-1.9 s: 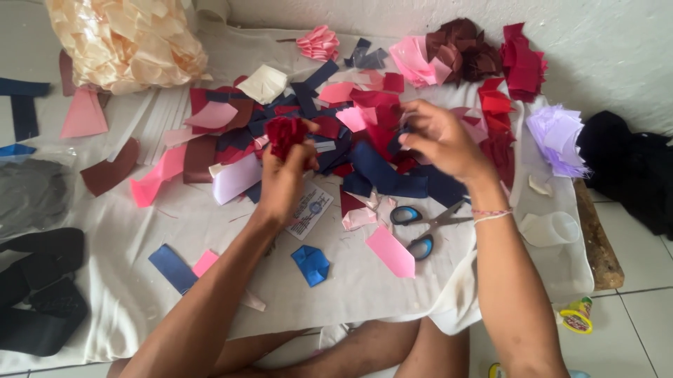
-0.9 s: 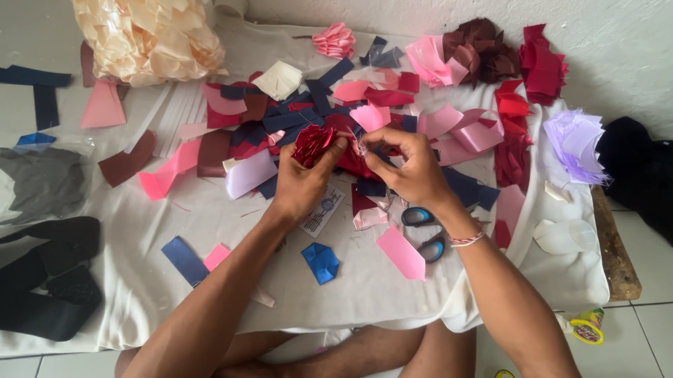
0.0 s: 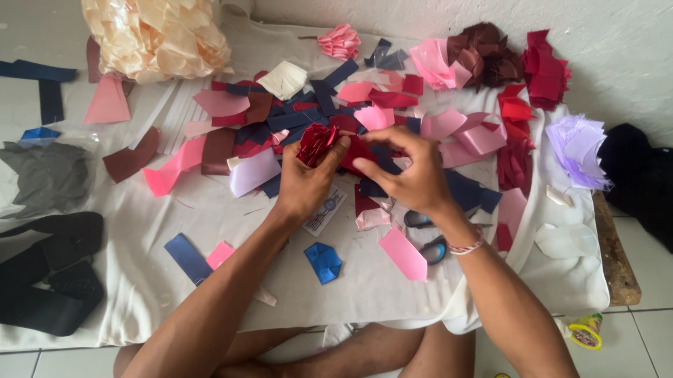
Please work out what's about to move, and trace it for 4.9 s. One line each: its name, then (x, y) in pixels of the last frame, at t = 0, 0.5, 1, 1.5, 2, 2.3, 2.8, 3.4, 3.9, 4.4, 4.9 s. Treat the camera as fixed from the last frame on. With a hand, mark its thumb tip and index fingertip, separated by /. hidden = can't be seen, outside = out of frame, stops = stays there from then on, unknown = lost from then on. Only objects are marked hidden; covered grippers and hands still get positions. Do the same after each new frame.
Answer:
bunch of dark red ribbon petals: (318, 144) (322, 144) (314, 146) (300, 141) (288, 140) (289, 139) (298, 140) (307, 143) (294, 139) stops
left hand: (352, 142)/(352, 152) (359, 158)/(357, 141) (343, 148)/(342, 155) (318, 138)/(322, 132) (304, 129)/(308, 127) (320, 140)/(317, 119) (325, 142)/(336, 127) (331, 134)/(342, 136) (318, 134)/(331, 136) (317, 134)/(321, 142) (320, 140)/(332, 131)
right hand: (358, 162)/(363, 139) (341, 155)/(338, 158) (343, 149)/(343, 148) (324, 181)/(314, 156) (424, 147)/(423, 141) (431, 180)/(422, 167) (434, 135)/(426, 132) (343, 169)/(355, 153) (403, 146)/(400, 129) (422, 136)/(430, 113) (375, 177)/(378, 161)

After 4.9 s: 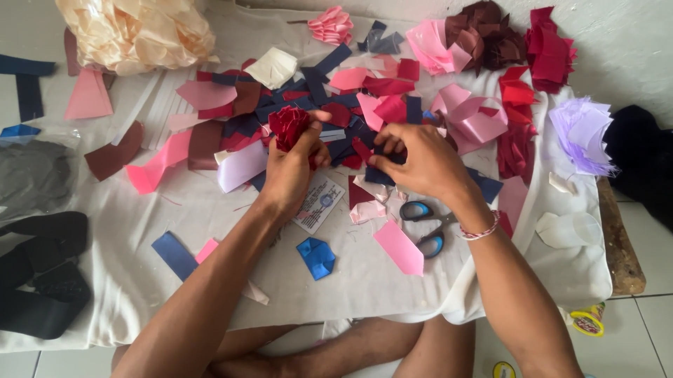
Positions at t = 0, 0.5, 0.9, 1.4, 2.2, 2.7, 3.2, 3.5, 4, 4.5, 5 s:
bunch of dark red ribbon petals: (289, 127) (296, 127) (299, 128) (299, 128) (303, 131) (291, 123) (293, 124) (289, 127) (304, 133) (241, 118) (166, 105)
left hand: (317, 126)/(330, 117) (330, 122)/(341, 121) (327, 121)/(342, 126) (324, 122)/(340, 132) (331, 122)/(341, 144) (322, 113)/(319, 122) (324, 120)/(321, 128) (321, 119)/(318, 132) (333, 128)/(345, 132) (262, 100)/(286, 99) (198, 91)/(198, 72)
right hand: (376, 164)/(379, 147) (361, 141)/(369, 132) (373, 129)/(383, 123) (416, 146)/(413, 141) (338, 153)/(353, 142) (388, 164)/(389, 154) (394, 169)/(392, 158) (389, 146)/(388, 142) (330, 166)/(328, 166) (343, 165)/(341, 126) (357, 149)/(362, 144)

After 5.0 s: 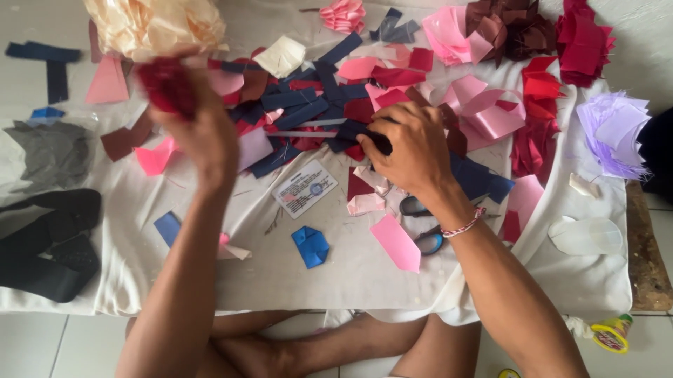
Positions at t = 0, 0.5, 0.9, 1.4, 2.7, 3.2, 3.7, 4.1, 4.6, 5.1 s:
bunch of dark red ribbon petals: (168, 86) (253, 48) (293, 65) (345, 94) (291, 94) (263, 87) (285, 98) (282, 93) (289, 95) (292, 97)
wide crimson ribbon piece: (393, 99) (393, 99) (393, 99) (393, 99) (393, 99) (393, 99) (404, 104) (428, 82) (536, 38) (665, 20)
left hand: (199, 73)/(198, 53) (278, 76)/(278, 59) (294, 87)/(287, 75) (367, 123)/(368, 114) (303, 101)/(292, 99) (245, 93)/(245, 92) (296, 114)/(289, 100) (282, 104)/(282, 91) (284, 110)/(280, 99) (285, 116)/(285, 102)
right hand: (363, 136)/(368, 131) (373, 136)/(376, 128) (374, 139)/(378, 130) (383, 116)/(383, 108) (353, 156)/(348, 139) (352, 155)/(348, 146) (406, 119)/(412, 98) (425, 96)/(432, 66) (530, 61)/outside outside

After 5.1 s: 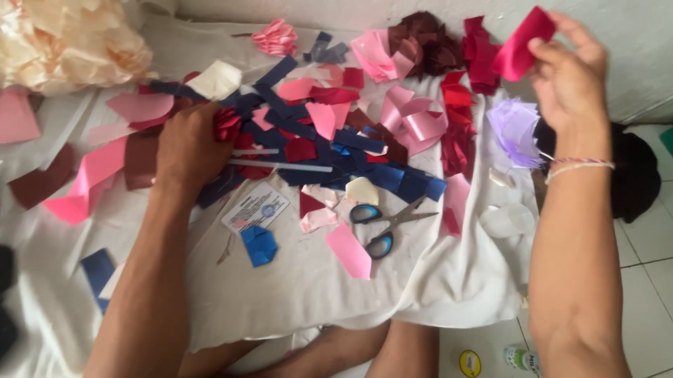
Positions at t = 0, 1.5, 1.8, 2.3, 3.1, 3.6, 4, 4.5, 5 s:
bunch of dark red ribbon petals: (226, 124) (237, 122) (238, 125) (240, 123) (244, 122) (230, 109) (220, 109) (209, 110) (189, 108)
folded crimson ribbon piece: (334, 94) (315, 78) (338, 62) (511, 18) (496, 50) hidden hidden hidden hidden
left hand: (221, 143)/(220, 130) (220, 120)/(218, 115) (221, 122)/(218, 121) (222, 130)/(224, 118) (229, 129)/(229, 123) (216, 118)/(217, 106) (204, 102)/(202, 103) (207, 99)/(192, 84) (199, 111)/(186, 80)
right hand: (537, 44)/(549, 9) (334, 88)/(329, 81) (357, 74)/(357, 58) (512, 37)/(525, 28) (507, 59)/(506, 43) (458, 135)/(460, 118) (301, 147)/(298, 130) (243, 139)/(240, 127) (258, 114)/(260, 110)

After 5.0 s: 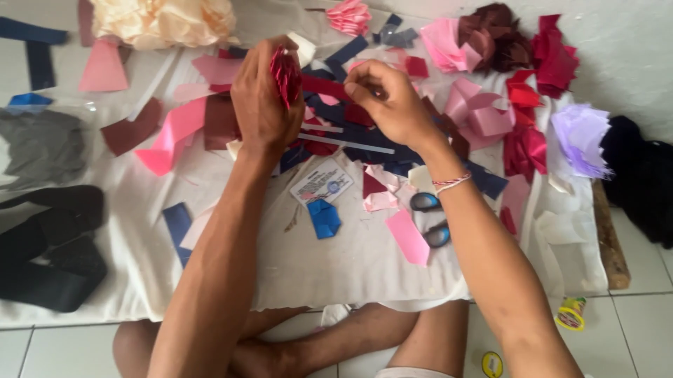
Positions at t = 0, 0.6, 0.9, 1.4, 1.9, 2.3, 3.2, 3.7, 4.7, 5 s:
bunch of dark red ribbon petals: (286, 77) (300, 82) (316, 89) (246, 63) (207, 65) (207, 72) (254, 62) (235, 53) (260, 63) (263, 59)
dark red ribbon strip: (324, 87) (494, 90) (541, 122) (331, 168) (327, 208) stops
dark red ribbon petal: hidden hidden hidden hidden hidden hidden (296, 68) (293, 58) (285, 76) (289, 80)
left hand: (291, 81)/(293, 48) (315, 75)/(314, 60) (335, 74)/(328, 70) (224, 29)/(259, 42) (215, 37)/(236, 22) (210, 41)/(237, 39) (289, 57)/(306, 57) (267, 57)/(274, 21) (278, 48)/(303, 36) (284, 45)/(298, 80)
right hand: (345, 91)/(346, 87) (505, 122)/(511, 101) (554, 149)/(555, 132) (361, 171)/(357, 169) (319, 131)/(315, 123) (291, 113)/(292, 107) (293, 81)/(306, 67) (307, 72)/(308, 46) (295, 89)/(310, 45) (293, 94)/(303, 51)

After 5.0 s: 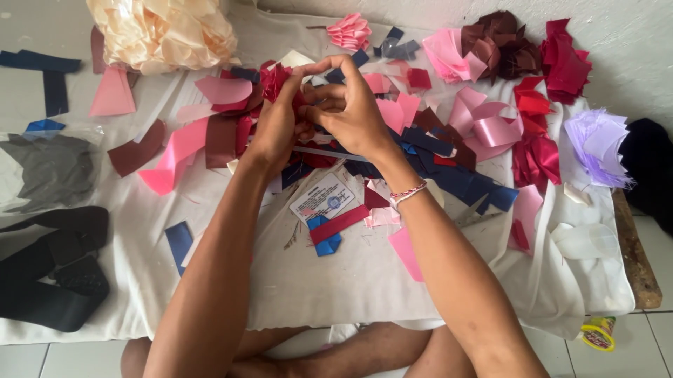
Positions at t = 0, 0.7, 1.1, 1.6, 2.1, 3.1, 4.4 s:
bunch of dark red ribbon petals: (276, 82) (259, 80) (288, 85) (235, 81) (211, 73) (191, 82) (246, 72)
dark red ribbon petal: (301, 101) (319, 75) (310, 86) hidden hidden hidden hidden
left hand: (296, 68)/(310, 100) (284, 70)/(296, 58) (309, 85)/(321, 89) (248, 69)/(263, 60) (233, 51)/(249, 56) (205, 50)/(228, 76) (273, 60)/(275, 88)
right hand: (306, 113)/(314, 73) (330, 86)/(335, 61) (321, 101)/(328, 73) (312, 132)/(312, 116) (288, 138)/(298, 138) (289, 133)/(279, 119) (297, 93)/(286, 104)

